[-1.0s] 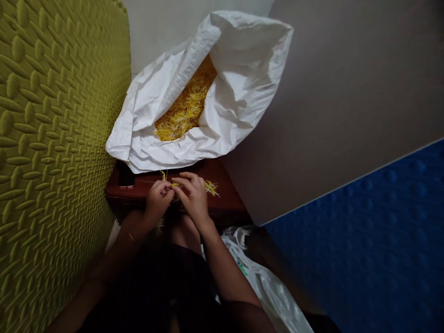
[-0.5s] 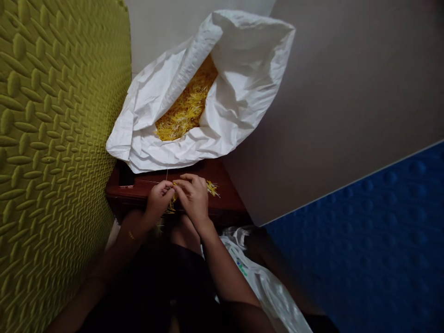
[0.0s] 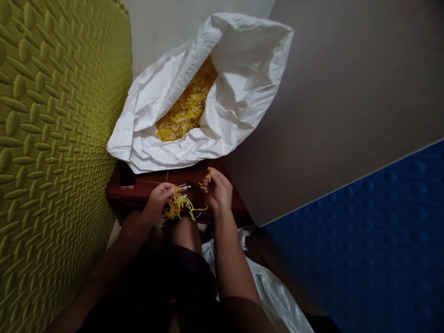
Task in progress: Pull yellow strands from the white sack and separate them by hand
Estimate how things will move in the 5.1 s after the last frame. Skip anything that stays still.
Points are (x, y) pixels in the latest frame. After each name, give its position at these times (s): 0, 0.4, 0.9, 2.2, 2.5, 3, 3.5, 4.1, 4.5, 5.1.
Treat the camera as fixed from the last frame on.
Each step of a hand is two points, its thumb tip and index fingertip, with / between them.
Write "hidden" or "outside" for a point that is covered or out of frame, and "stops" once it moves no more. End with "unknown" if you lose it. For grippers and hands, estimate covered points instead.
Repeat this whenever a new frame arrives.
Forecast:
tangled bunch of yellow strands: (178, 203) (174, 196) (173, 189) (175, 192) (175, 193) (173, 189) (174, 195) (176, 200) (176, 196) (170, 192)
left hand: (176, 189)/(176, 190) (171, 184)/(170, 184) (173, 185)/(171, 185) (168, 180)/(165, 181) (169, 181)/(166, 181) (173, 185)/(167, 180) (174, 186)/(171, 188) (175, 186)/(172, 189) (170, 183)/(167, 185) (167, 181)/(165, 183)
right hand: (209, 173)/(207, 170) (214, 180)/(218, 174) (172, 189)/(170, 185) (212, 177)/(211, 179) (218, 183)/(217, 180) (175, 189)/(173, 184) (177, 188)/(173, 187) (199, 177)/(197, 178) (219, 183)/(218, 180) (178, 189)/(176, 187)

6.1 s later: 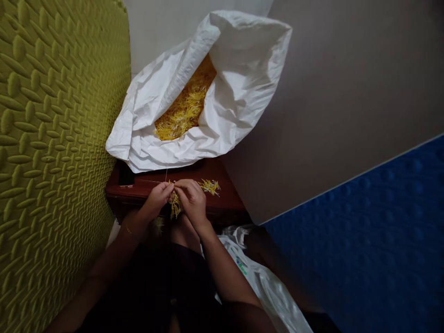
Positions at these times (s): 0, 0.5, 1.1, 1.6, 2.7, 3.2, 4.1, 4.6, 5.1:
left hand: (175, 184)/(173, 190) (175, 187)/(172, 190) (175, 187)/(173, 188) (167, 183)/(165, 184) (177, 187)/(176, 190) (175, 187)/(175, 187) (174, 189)/(172, 192) (170, 185)/(168, 184) (170, 185)/(168, 186)

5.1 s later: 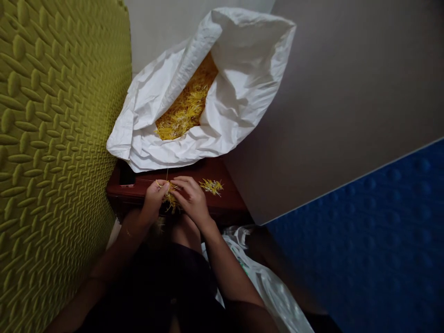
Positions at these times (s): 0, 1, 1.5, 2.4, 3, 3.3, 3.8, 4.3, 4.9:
tangled bunch of yellow strands: (171, 197) (171, 200) (172, 199) (170, 200) (172, 204) (172, 207) (177, 205) (170, 201) (167, 198)
left hand: (171, 185)/(169, 186) (173, 188)/(171, 189) (169, 182)/(166, 184) (171, 184)/(170, 184) (174, 187)/(171, 186) (176, 188)/(174, 191) (180, 187)/(176, 190) (168, 181)/(167, 184) (166, 180)/(165, 182)
right hand: (173, 191)/(169, 183) (174, 188)/(171, 187) (195, 181)/(193, 179) (175, 190)/(170, 187) (179, 187)/(175, 186) (180, 187)/(175, 186) (182, 186)/(182, 184) (212, 178)/(212, 174) (179, 187)/(177, 181)

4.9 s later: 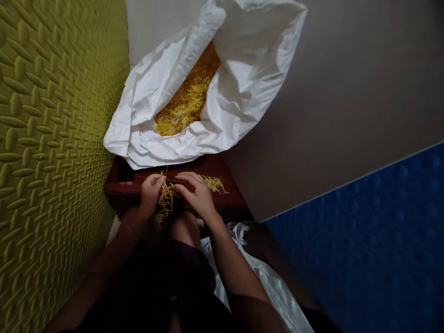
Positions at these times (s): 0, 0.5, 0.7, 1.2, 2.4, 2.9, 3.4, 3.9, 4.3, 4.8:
tangled bunch of yellow strands: (166, 196) (170, 187) (171, 187) (173, 187) (171, 196) (170, 187) (172, 184) (173, 183) (173, 185) (170, 181)
left hand: (165, 178)/(165, 179) (165, 179)/(156, 170) (161, 180)/(156, 172) (173, 187)/(175, 183) (173, 189)/(176, 191) (169, 182)/(169, 180) (172, 185)/(171, 180) (174, 186)/(169, 184) (175, 187)/(173, 188) (170, 180)/(167, 180)
right hand: (178, 185)/(176, 179) (177, 184)/(175, 183) (179, 181)/(179, 180) (177, 186)/(173, 184) (176, 185)/(170, 183) (193, 182)/(191, 177) (173, 187)/(172, 183) (175, 186)/(172, 185) (179, 183)/(177, 182) (186, 184)/(186, 180)

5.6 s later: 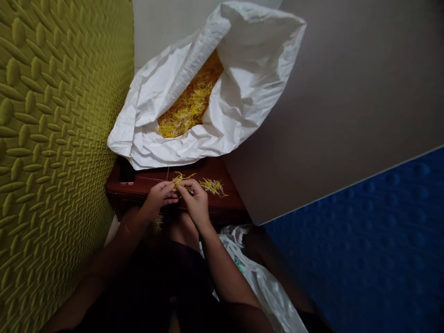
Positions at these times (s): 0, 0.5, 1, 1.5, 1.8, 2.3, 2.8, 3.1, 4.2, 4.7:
tangled bunch of yellow strands: (178, 182) (172, 179) (173, 180) (167, 177) (165, 177) (171, 181) (170, 181) (171, 182) (174, 193) (177, 196)
left hand: (176, 185)/(174, 187) (175, 187)/(173, 188) (175, 185)/(172, 187) (174, 181)/(170, 185) (170, 181)/(168, 182) (162, 186)/(160, 190) (161, 184)/(156, 192) (165, 186)/(160, 193) (174, 187)/(172, 188) (177, 186)/(175, 190)
right hand: (181, 186)/(179, 187) (177, 187)/(177, 185) (196, 179)/(195, 179) (179, 190)/(181, 184) (179, 189)/(177, 190) (215, 181)/(214, 180) (213, 177)/(210, 172) (183, 187)/(177, 182) (179, 187)/(175, 186) (179, 187)/(175, 187)

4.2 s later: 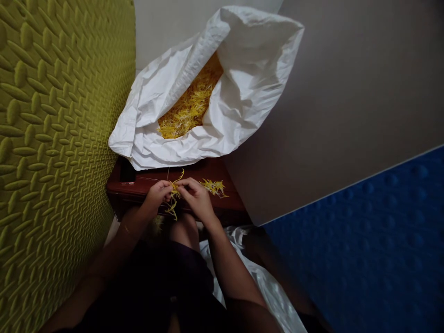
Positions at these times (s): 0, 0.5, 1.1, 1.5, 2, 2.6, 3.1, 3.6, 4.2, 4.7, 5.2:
tangled bunch of yellow strands: (174, 193) (177, 196) (174, 193) (176, 191) (173, 188) (173, 185) (175, 189) (169, 186) (168, 183) (171, 181) (174, 190)
left hand: (174, 187)/(173, 188) (177, 186)/(176, 190) (176, 186)/(174, 189) (177, 187)/(175, 187) (171, 182)/(168, 185) (173, 186)/(170, 185) (177, 185)/(173, 187) (162, 180)/(161, 183) (166, 179)/(164, 181) (171, 184)/(167, 183) (175, 186)/(173, 187)
right hand: (179, 187)/(175, 186) (179, 187)/(175, 187) (178, 188)/(177, 188) (184, 185)/(184, 185) (184, 186)/(183, 185) (175, 190)/(172, 189) (180, 187)/(181, 187) (201, 182)/(202, 182) (175, 193)/(175, 186) (172, 191)/(168, 187) (180, 187)/(179, 188)

